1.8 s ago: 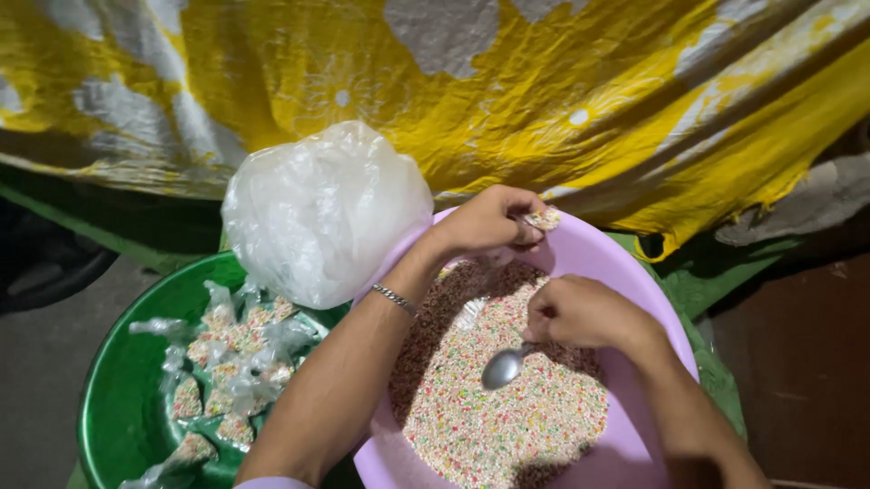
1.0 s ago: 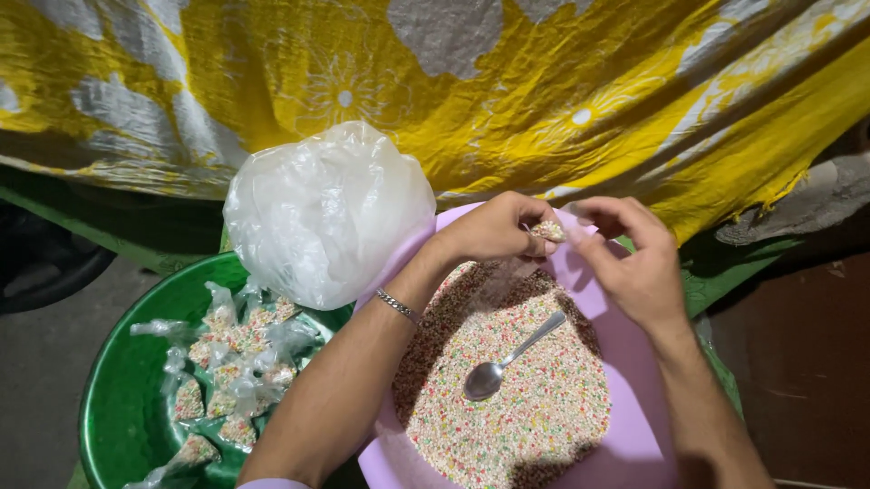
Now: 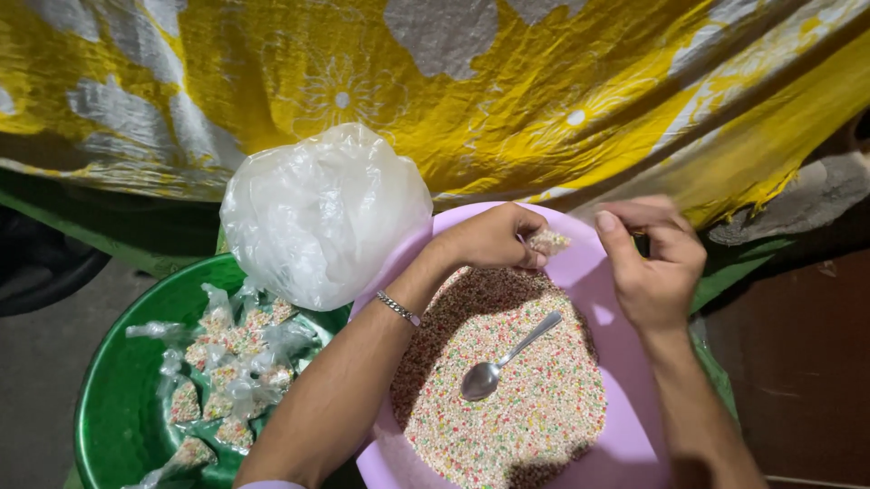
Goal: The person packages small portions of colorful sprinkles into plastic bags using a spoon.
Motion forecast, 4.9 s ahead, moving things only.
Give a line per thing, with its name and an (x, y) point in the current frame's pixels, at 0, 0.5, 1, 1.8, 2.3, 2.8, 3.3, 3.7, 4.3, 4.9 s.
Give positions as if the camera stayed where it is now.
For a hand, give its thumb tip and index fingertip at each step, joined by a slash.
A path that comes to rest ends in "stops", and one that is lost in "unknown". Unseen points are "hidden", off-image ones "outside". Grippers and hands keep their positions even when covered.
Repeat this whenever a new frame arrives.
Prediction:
small clear sprinkle bag: (548, 242) (551, 255) (534, 218) (516, 170) (540, 212) (517, 214) (562, 305) (547, 268) (539, 228) (554, 208)
left hand: (542, 264)/(545, 253) (522, 273)/(542, 249) (539, 231)/(544, 229) (525, 173)/(529, 168) (544, 209)/(560, 214) (525, 226)/(535, 220) (572, 267)/(582, 217) (574, 241)/(587, 223) (547, 237)/(535, 233) (562, 225)/(555, 224)
right hand: (603, 212)/(604, 206) (584, 229)/(590, 233) (640, 204)/(641, 208) (705, 204)/(704, 190) (545, 258)/(546, 221) (582, 232)/(571, 233) (574, 234)/(565, 235) (562, 241)/(544, 209) (550, 226)/(547, 242) (534, 237)/(539, 255)

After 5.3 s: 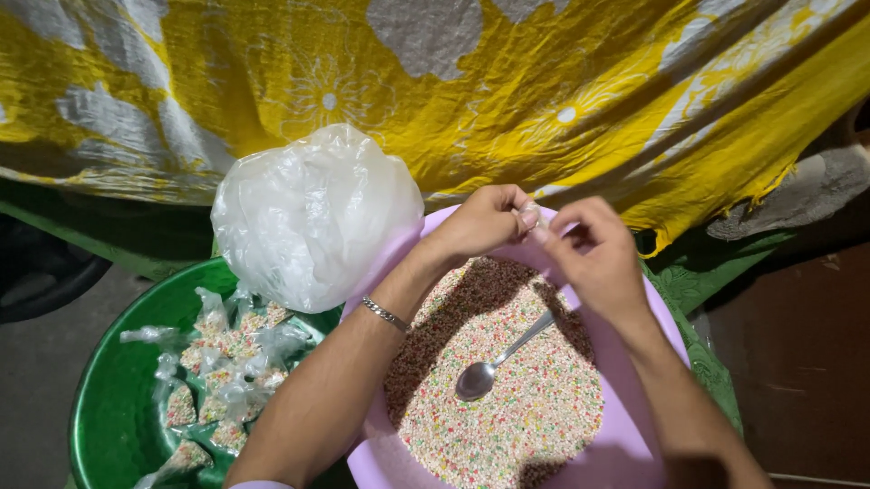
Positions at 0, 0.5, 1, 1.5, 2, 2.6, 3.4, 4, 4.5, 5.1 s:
small clear sprinkle bag: (531, 221) (544, 227) (576, 244) (568, 238) (562, 234) (552, 228) (541, 192) (447, 214) (252, 457) (252, 457)
left hand: (538, 218)/(535, 218) (548, 223)/(547, 224) (560, 228)/(578, 203) (555, 209)/(567, 198) (538, 201)/(559, 193) (536, 212)/(559, 208) (530, 184)/(553, 176) (484, 184)/(507, 182) (223, 398)/(246, 393) (325, 233)/(322, 210)
right hand: (537, 233)/(551, 229) (543, 235)/(541, 230) (572, 222)/(570, 221) (566, 221)/(548, 220) (563, 228)/(543, 210) (547, 233)/(547, 203) (452, 321)/(478, 321) (453, 326)/(440, 292) stops

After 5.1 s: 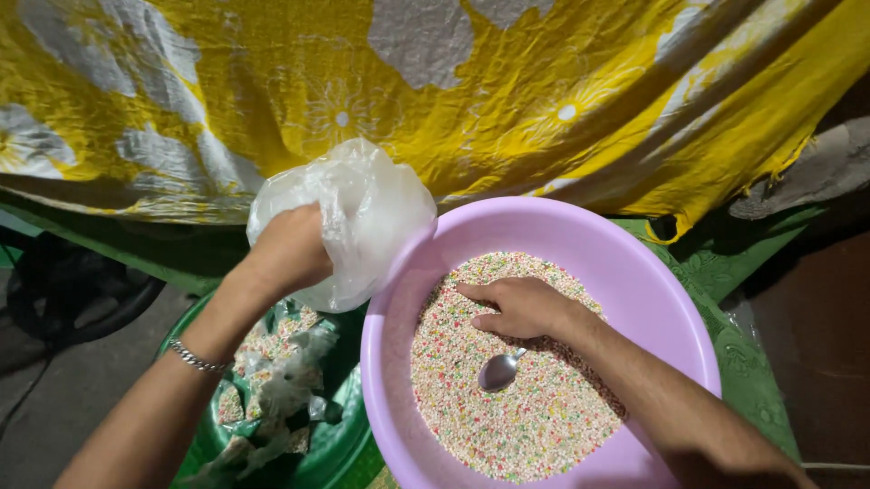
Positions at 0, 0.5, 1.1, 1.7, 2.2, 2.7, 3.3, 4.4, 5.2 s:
metal spoon: (514, 357) (514, 357) (514, 357) (514, 357) (514, 357) (514, 357) (514, 357) (516, 355) (503, 285)
small clear sprinkle bag: hidden hidden hidden hidden hidden (523, 344) (525, 248) (538, 188) (535, 186)
large translucent plastic bag: (347, 224) (345, 223) (331, 218) (330, 219) (318, 224) (287, 205) stops
left hand: (346, 242)/(342, 222) (308, 226)/(308, 224) (247, 140)/(235, 127) (328, 236)/(324, 236) (298, 218)/(299, 206) (572, 255)/(573, 245) (542, 182)/(544, 171) (527, 191)/(536, 183) (525, 192)/(531, 185)
right hand: (475, 322)/(458, 290) (474, 320)/(456, 288) (476, 323)/(460, 291) (473, 321)/(458, 290) (474, 325)/(462, 295) (567, 213)/(549, 212) (535, 234)/(530, 234) (544, 352)/(538, 340) (516, 285)/(522, 277)

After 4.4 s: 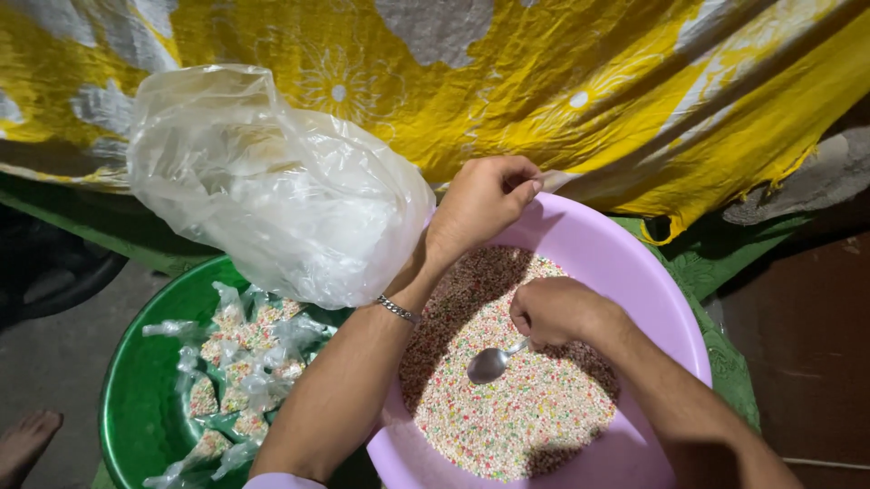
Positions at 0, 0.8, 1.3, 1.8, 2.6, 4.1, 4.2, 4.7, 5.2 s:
metal spoon: (510, 353) (502, 282) (516, 291) (581, 246) (571, 253) (590, 242) (590, 243) (583, 246) (590, 242)
small clear sprinkle bag: (546, 182) (544, 180) (525, 215) (499, 248) (504, 250) (500, 244) (501, 244) (498, 244) (502, 256)
left hand: (535, 185)/(544, 177) (532, 186)/(539, 178) (529, 208)/(533, 201) (502, 244)/(506, 251) (498, 251)/(497, 251) (509, 241)/(504, 246) stops
right hand: (536, 350)/(531, 337) (513, 281)/(519, 273) (526, 293)/(541, 285) (589, 241)/(609, 253) (580, 253)/(602, 255) (596, 237)/(617, 251) (597, 237)/(616, 250) (589, 242)/(609, 248) (597, 237)/(614, 247)

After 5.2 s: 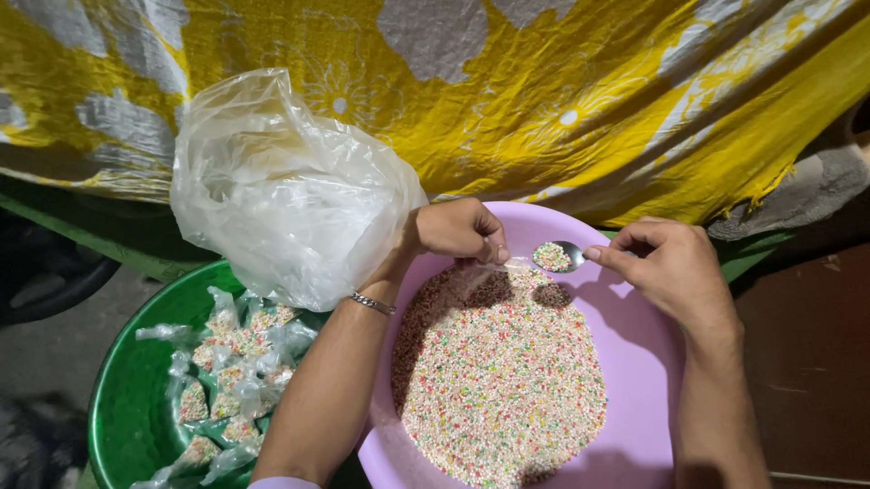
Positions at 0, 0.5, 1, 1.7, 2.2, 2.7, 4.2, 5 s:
metal spoon: (582, 255) (577, 261) (565, 272) (577, 275) (581, 271) (571, 252) (525, 316) (526, 306)
small clear sprinkle bag: (496, 268) (500, 267) (516, 277) (525, 280) (528, 277) (528, 260) (520, 239) (519, 236)
left hand: (502, 257)/(495, 263) (506, 257)/(498, 262) (492, 280)/(506, 284) (498, 284)/(516, 289) (495, 274)/(525, 280) (521, 280)/(520, 281) (518, 254)/(532, 250) (518, 252)/(529, 249)
right hand: (588, 251)/(605, 261) (581, 257)/(598, 264) (570, 270)/(594, 262) (580, 274)/(609, 266) (585, 271)/(616, 266) (574, 252)/(605, 255) (527, 308)/(537, 296) (530, 305)/(547, 296)

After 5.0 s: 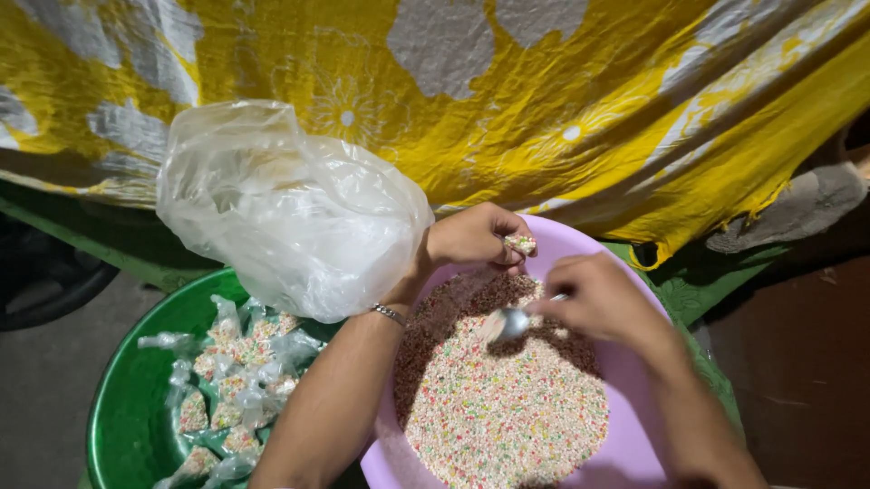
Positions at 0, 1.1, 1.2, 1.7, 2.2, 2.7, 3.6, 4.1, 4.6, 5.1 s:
metal spoon: (527, 315) (583, 254) (580, 253) (531, 336) (504, 351) stops
small clear sprinkle bag: (521, 246) (535, 270) (534, 271) (531, 236) (531, 245) (528, 249) (528, 253) (536, 260) (547, 284) (543, 202)
left hand: (519, 262)/(531, 259) (529, 290)/(534, 288) (530, 289)/(537, 285) (537, 258)/(543, 251) (530, 266)/(538, 258) (528, 270)/(537, 262) (532, 276)/(542, 264) (540, 281)/(549, 271) (542, 278)/(546, 273) (538, 210)/(530, 202)
right hand: (531, 314)/(548, 306) (595, 253)/(623, 261) (593, 252)/(621, 259) (544, 322)/(558, 320) (542, 257)/(541, 233) (541, 254)/(538, 248) (543, 248)/(545, 241) (557, 240)/(557, 238) (564, 239)/(567, 235) (689, 197)/(683, 198)

